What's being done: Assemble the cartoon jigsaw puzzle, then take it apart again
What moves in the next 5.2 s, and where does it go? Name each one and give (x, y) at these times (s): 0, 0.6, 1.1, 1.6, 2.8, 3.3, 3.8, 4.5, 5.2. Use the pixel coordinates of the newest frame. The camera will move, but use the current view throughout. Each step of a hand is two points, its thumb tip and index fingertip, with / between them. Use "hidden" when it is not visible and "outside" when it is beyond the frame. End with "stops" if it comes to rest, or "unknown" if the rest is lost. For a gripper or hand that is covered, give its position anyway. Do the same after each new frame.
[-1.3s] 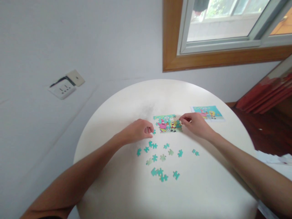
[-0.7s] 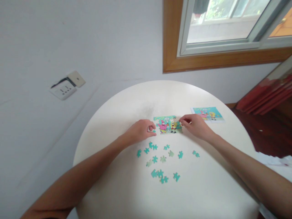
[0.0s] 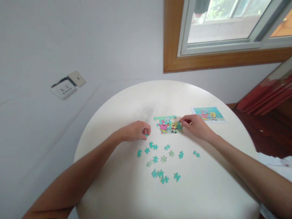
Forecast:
teal jigsaw piece: (147, 135) (146, 136) (146, 136) hidden (147, 135) (148, 136) (156, 128) (159, 128) (158, 128)
left hand: (146, 139)/(148, 137) (151, 125)/(153, 127) (153, 126)/(153, 128) (157, 134)/(158, 136) (144, 139)/(146, 135) (145, 139)/(147, 136) (155, 130)/(156, 128) (158, 127)/(157, 126) (158, 130)/(160, 126)

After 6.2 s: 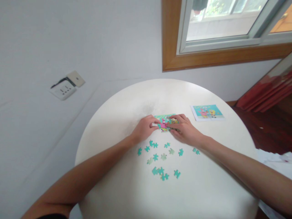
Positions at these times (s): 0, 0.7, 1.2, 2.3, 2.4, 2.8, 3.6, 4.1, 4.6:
left hand: (158, 127)/(161, 124) (151, 125)/(162, 127) (152, 126)/(164, 126) (153, 124)/(160, 125) (154, 124)/(160, 124) (159, 130)/(163, 132) (162, 158)/(166, 156) (161, 157)/(166, 159) (163, 160)/(166, 159)
right hand: (173, 130)/(165, 126) (175, 127)/(166, 123) (177, 125)/(168, 124) (177, 124)/(170, 124) stops

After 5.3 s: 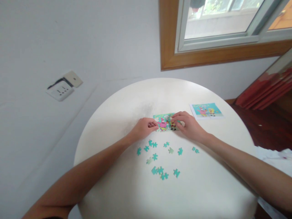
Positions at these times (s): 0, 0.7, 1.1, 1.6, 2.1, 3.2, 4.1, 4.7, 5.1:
pale green jigsaw piece: (171, 150) (171, 150) (171, 150) (171, 150) (171, 150) (171, 151) (168, 131) (166, 132) (155, 130)
left hand: (158, 128)/(158, 129) (159, 127)/(160, 127) (153, 127)/(160, 130) (152, 125)/(160, 129) (146, 113)/(149, 113) (153, 119)/(152, 120) (166, 133)/(166, 130) (165, 134)/(165, 133) (153, 131)/(154, 129)
right hand: (176, 123)/(170, 124) (174, 124)/(169, 125) (175, 124)/(169, 125) (176, 123)/(169, 124) (178, 121)/(172, 122) (175, 152)/(175, 156) (169, 129)/(169, 130) (168, 130)/(168, 130) (173, 125)/(170, 126)

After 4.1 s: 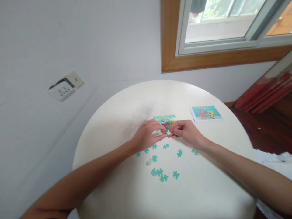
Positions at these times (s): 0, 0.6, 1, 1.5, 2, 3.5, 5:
pale green jigsaw piece: (168, 133) (166, 134) (155, 132) (155, 132) (155, 132) hidden (156, 131)
pale green jigsaw piece: (149, 162) (149, 162) (149, 162) (149, 162) (149, 162) (148, 166) (164, 145)
left hand: (166, 135)/(166, 132) (165, 136)/(165, 134) (153, 133)/(154, 131) (153, 135)/(154, 132) (152, 135)/(153, 133) (155, 122)/(153, 126) (155, 131)/(156, 130)
right hand: (169, 130)/(169, 131) (168, 132)/(168, 132) (173, 127)/(170, 127) (173, 127)/(169, 128) (172, 127)/(169, 129) (147, 172)/(150, 168) (170, 125)/(168, 127)

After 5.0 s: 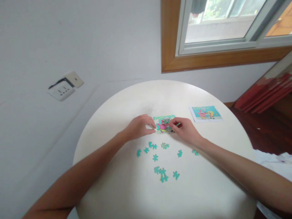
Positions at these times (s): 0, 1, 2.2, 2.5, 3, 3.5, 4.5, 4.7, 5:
left hand: (155, 131)/(156, 130) (155, 135)/(156, 134) (156, 136)/(155, 132) (156, 136)/(154, 132) (156, 134)/(156, 130) (156, 134)/(156, 130) (155, 133)/(156, 134) (156, 130)/(156, 130) (152, 121)/(153, 122)
right hand: (170, 125)/(168, 127) (169, 134)/(163, 135) (169, 134)/(163, 135) (169, 134)/(162, 135) (168, 134)/(163, 135) (168, 134)/(162, 135) (170, 134)/(162, 135) (170, 133)/(162, 133) (181, 118)/(175, 117)

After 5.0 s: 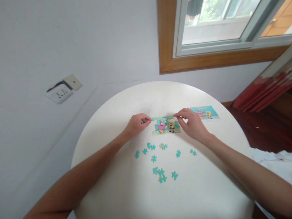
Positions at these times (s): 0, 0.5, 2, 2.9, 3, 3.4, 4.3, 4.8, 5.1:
teal jigsaw piece: (165, 147) (165, 147) (167, 149) (166, 131) (165, 130) (165, 133) (165, 137) (160, 127) (155, 121)
left hand: (151, 122)/(152, 123) (152, 121)/(152, 123) (161, 135)/(159, 139) (162, 132)/(163, 129) (163, 134)/(163, 131) (164, 136)/(162, 134) (164, 139)/(163, 140) (159, 127)/(159, 128) (155, 119)/(154, 119)
right hand: (179, 118)/(173, 118) (188, 109)/(182, 108) (172, 147)/(170, 148) (166, 131)/(167, 132) (166, 131)/(166, 131) (164, 134)/(165, 134) (164, 135)/(168, 135) (165, 132)/(165, 129) (167, 129)/(166, 130)

